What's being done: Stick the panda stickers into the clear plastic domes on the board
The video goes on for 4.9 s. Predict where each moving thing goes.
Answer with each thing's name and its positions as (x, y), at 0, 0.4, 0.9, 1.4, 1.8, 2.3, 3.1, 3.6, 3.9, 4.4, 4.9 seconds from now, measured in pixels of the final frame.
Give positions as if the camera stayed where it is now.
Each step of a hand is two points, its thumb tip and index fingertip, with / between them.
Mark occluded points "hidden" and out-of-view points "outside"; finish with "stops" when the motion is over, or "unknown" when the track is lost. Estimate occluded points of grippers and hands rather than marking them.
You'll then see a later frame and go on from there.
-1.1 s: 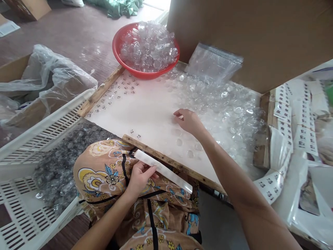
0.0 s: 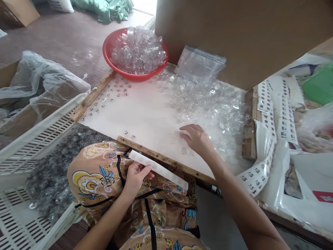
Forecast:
blank white backing strip: (159, 169) (159, 169) (158, 169) (159, 170) (159, 169) (160, 171) (159, 172) (155, 168) (155, 166) (325, 164) (280, 167)
right hand: (183, 133)/(179, 130) (181, 136)/(177, 133) (171, 142)/(166, 141) (174, 136)/(170, 135) (184, 151)/(179, 149) (183, 149)/(178, 148) (159, 171)/(157, 168) (161, 170)/(159, 171) (163, 167)/(163, 170) outside/(332, 171) (281, 162)/(296, 164)

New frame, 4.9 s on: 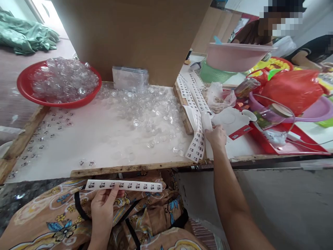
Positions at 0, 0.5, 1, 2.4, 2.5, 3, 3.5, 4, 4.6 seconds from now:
panda sticker strip: (124, 185) (124, 185) (124, 185) (126, 185) (126, 186) (102, 188) (79, 203) (76, 195) (90, 191)
panda sticker: (159, 187) (159, 187) (159, 188) (159, 188) (158, 189) (144, 172) (126, 179) (118, 171) (116, 159)
panda sticker: (91, 185) (92, 184) (93, 183) (96, 183) (94, 184) (47, 212) (9, 236) (13, 230) (43, 210)
left hand: (118, 185)/(116, 185) (118, 185)/(117, 186) (119, 185)/(118, 185) (120, 185)/(119, 185) (119, 185)/(119, 185) (91, 193)/(90, 193) (107, 186)/(109, 185) (101, 179)/(104, 178) (110, 182)/(113, 180)
right hand: (206, 130)/(214, 128) (212, 128)/(212, 126) (206, 128)/(211, 125) (206, 123)/(212, 126) (207, 124)/(214, 125) (141, 177)/(137, 173) (126, 179)/(124, 177) (121, 169)/(119, 173) (117, 157)/(120, 157)

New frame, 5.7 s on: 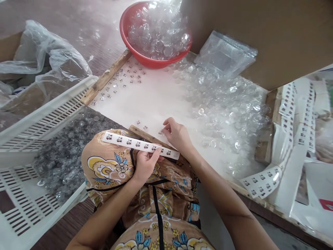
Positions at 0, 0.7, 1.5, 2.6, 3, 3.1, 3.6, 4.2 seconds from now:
panda sticker strip: (141, 145) (140, 143) (142, 144) (146, 143) (147, 142) (147, 143) (149, 143) (155, 146)
panda sticker: (169, 153) (168, 136) (168, 122) stops
panda sticker: hidden hidden hidden (167, 112) (162, 115) (160, 114) stops
panda sticker: (109, 137) (106, 136) (111, 136) (114, 129) (116, 128) (116, 128) (118, 128) (124, 138)
left hand: (162, 149)/(162, 148) (160, 145)/(161, 150) (160, 147)/(161, 148) (154, 143)/(161, 152) stops
right hand: (166, 130)/(164, 128) (173, 140)/(173, 143) (170, 120)/(170, 120) (169, 111)/(172, 113) (164, 113)/(164, 113) (162, 112)/(161, 112) (159, 145)/(157, 143) (174, 136)/(175, 138)

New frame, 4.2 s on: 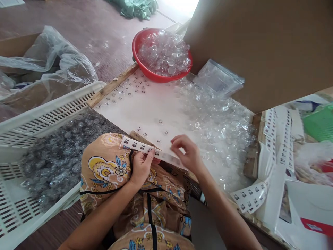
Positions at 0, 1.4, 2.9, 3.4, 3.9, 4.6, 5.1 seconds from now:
panda sticker strip: (155, 152) (156, 153) (159, 156) (158, 156) (160, 160) (159, 159) (167, 166)
panda sticker: (171, 147) (171, 124) stops
panda sticker: hidden (158, 153) (179, 131) stops
panda sticker: hidden hidden hidden (162, 154) (178, 144) (172, 138) (172, 138)
panda sticker: hidden hidden hidden hidden hidden (155, 150) (180, 147)
panda sticker: (126, 142) (129, 141) (133, 139) (137, 141) (138, 141) (140, 141) (148, 146)
left hand: (156, 149)/(157, 154) (153, 149)/(157, 145) (154, 150)/(156, 143) (153, 150)/(158, 147) (153, 151)/(158, 149) (154, 151)/(157, 144) (154, 152)/(159, 149)
right hand: (173, 144)/(174, 146) (161, 153)/(159, 156) (164, 145)/(164, 142) (167, 152)/(165, 153) (180, 144)/(180, 146) (159, 152)/(156, 150) (179, 149)/(181, 151)

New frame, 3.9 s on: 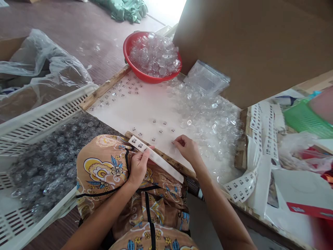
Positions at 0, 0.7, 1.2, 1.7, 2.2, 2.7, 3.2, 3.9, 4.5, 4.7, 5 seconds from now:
panda sticker strip: (156, 158) (155, 157) (163, 164) stops
panda sticker: (173, 142) (167, 136) stops
panda sticker: hidden (150, 149) (174, 144) (171, 151) (168, 149) (163, 145) (159, 141) stops
panda sticker: (134, 141) (135, 141) (143, 146) stops
right hand: (174, 142)/(175, 144) (154, 151)/(152, 149) (174, 147)/(175, 149) (174, 150)/(175, 152) (170, 149)/(172, 152) (163, 145)/(162, 144) (170, 144)/(169, 141) (181, 149)/(172, 145) (173, 153)/(173, 150) (173, 152)/(173, 150) (178, 146)/(175, 147)

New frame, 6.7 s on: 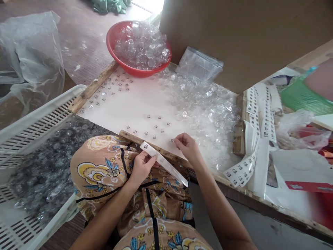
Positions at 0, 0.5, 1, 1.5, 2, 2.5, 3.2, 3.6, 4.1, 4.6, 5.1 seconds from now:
panda sticker: (172, 140) (166, 140) (158, 139) (158, 139) (158, 139) (158, 139) hidden hidden hidden hidden hidden
panda sticker: (146, 147) (146, 146) (145, 146) (148, 147) (173, 137) (166, 136) hidden hidden hidden hidden hidden
right hand: (174, 139)/(176, 142) (168, 139)/(168, 140) (179, 135)/(177, 133) (151, 147)/(149, 148) (175, 135)/(177, 137) (168, 135)/(167, 136) (156, 140)/(159, 116) (126, 121)/(123, 107) (185, 140)/(192, 128) (185, 135)/(180, 129) (169, 132)/(166, 128)

